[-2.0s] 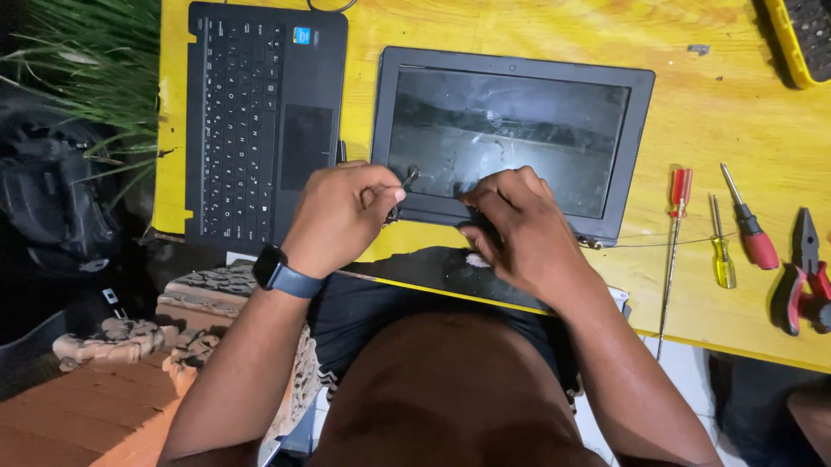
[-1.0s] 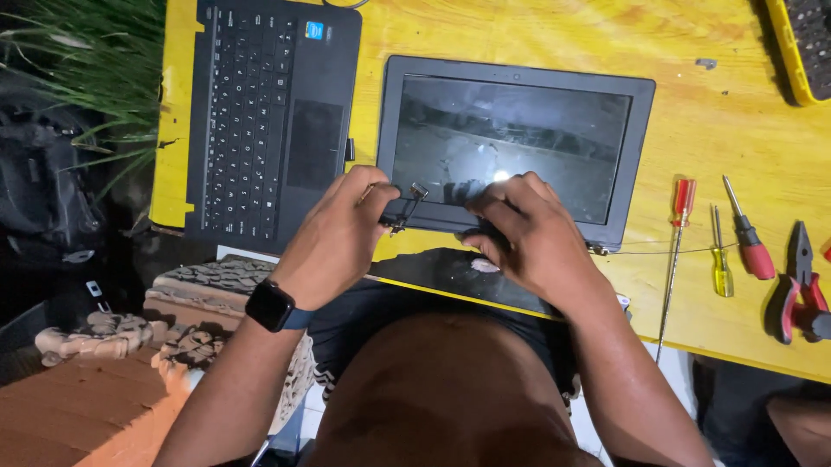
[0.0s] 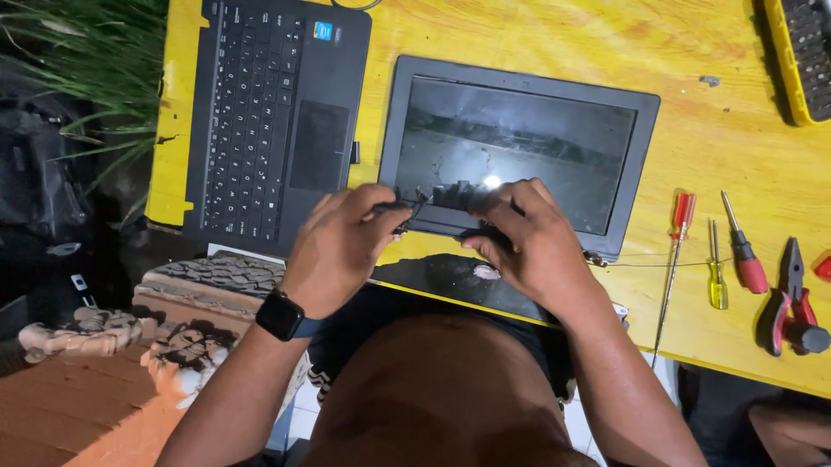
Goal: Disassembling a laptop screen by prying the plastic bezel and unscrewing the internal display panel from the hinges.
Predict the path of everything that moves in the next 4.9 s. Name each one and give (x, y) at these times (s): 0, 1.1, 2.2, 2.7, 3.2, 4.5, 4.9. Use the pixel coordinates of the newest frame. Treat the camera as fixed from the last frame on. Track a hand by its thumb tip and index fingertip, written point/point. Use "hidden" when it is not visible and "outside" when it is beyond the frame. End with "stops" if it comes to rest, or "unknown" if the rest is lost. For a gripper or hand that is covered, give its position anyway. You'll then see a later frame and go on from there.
gray ASUS laptop screen assembly: (517, 156) (516, 154) (491, 145) (483, 140) (482, 140) (487, 152) (496, 152)
left hand: (395, 233)/(403, 219) (396, 230)/(398, 228) (380, 222)/(371, 203) (363, 222)/(374, 214) (367, 219)/(381, 206) (379, 227)/(388, 204) (380, 234)/(394, 209)
right hand: (459, 238)/(470, 219) (456, 236)/(462, 222) (447, 241)/(454, 211) (444, 238)/(448, 208) (446, 238)/(447, 208) (452, 242)/(451, 220) (516, 235)/(521, 239)

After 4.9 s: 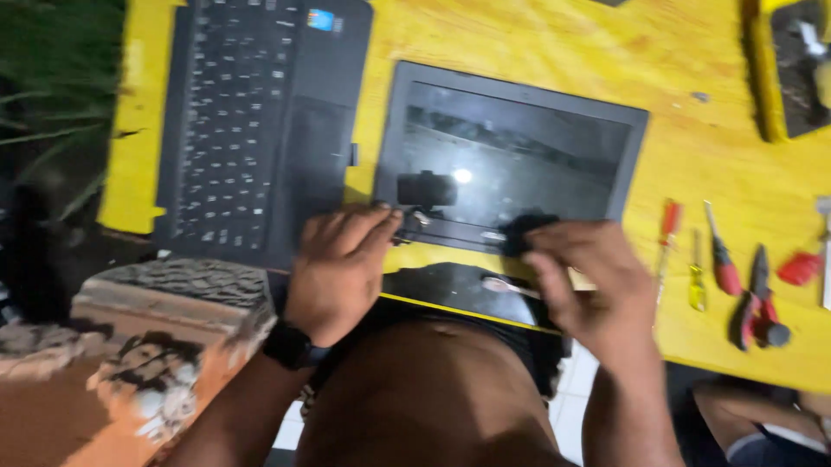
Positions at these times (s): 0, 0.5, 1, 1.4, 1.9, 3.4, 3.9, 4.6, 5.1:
gray ASUS laptop screen assembly: (508, 161) (510, 165) (511, 167) (509, 171) (509, 183) (598, 84) (572, 133) (601, 130) (633, 132)
left hand: (383, 244)/(399, 219) (375, 245)/(394, 217) (383, 230)/(379, 180) (385, 231)/(374, 174) (399, 219)/(403, 169) (425, 178)/(431, 135) (428, 236)/(414, 173) (441, 257)/(448, 206) (439, 249)/(445, 209)
right hand: (534, 249)/(539, 253) (657, 274)/(657, 260) (614, 266)/(619, 251) (619, 265)/(624, 246) (625, 266)/(630, 246) (597, 302)/(617, 261) (529, 248)/(524, 253) (546, 250)/(545, 254) (506, 254)/(514, 249)

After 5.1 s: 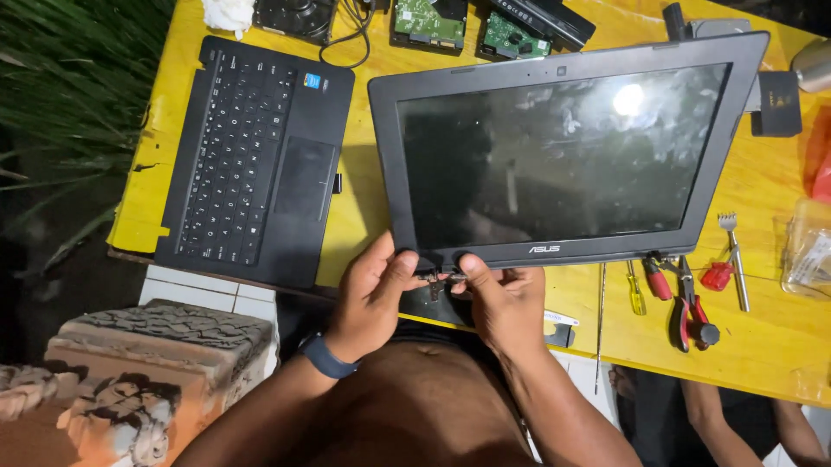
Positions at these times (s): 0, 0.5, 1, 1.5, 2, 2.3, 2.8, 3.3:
gray ASUS laptop screen assembly: (553, 160) (532, 156) (510, 153) (516, 152) (503, 164) (488, 175) (478, 174) (508, 153)
left hand: (409, 260)/(413, 228) (415, 267)/(424, 245) (423, 279)/(429, 263) (411, 288)/(402, 279) (418, 289)/(424, 274) (404, 292)/(410, 279) (381, 276)/(385, 256) (447, 299)/(462, 281)
right hand: (464, 261)/(472, 258) (464, 265)/(468, 261) (453, 276)/(454, 274) (448, 288)/(449, 283) (505, 261)/(488, 269) (547, 267)/(534, 270) (580, 262)/(557, 299) (581, 266)/(552, 287)

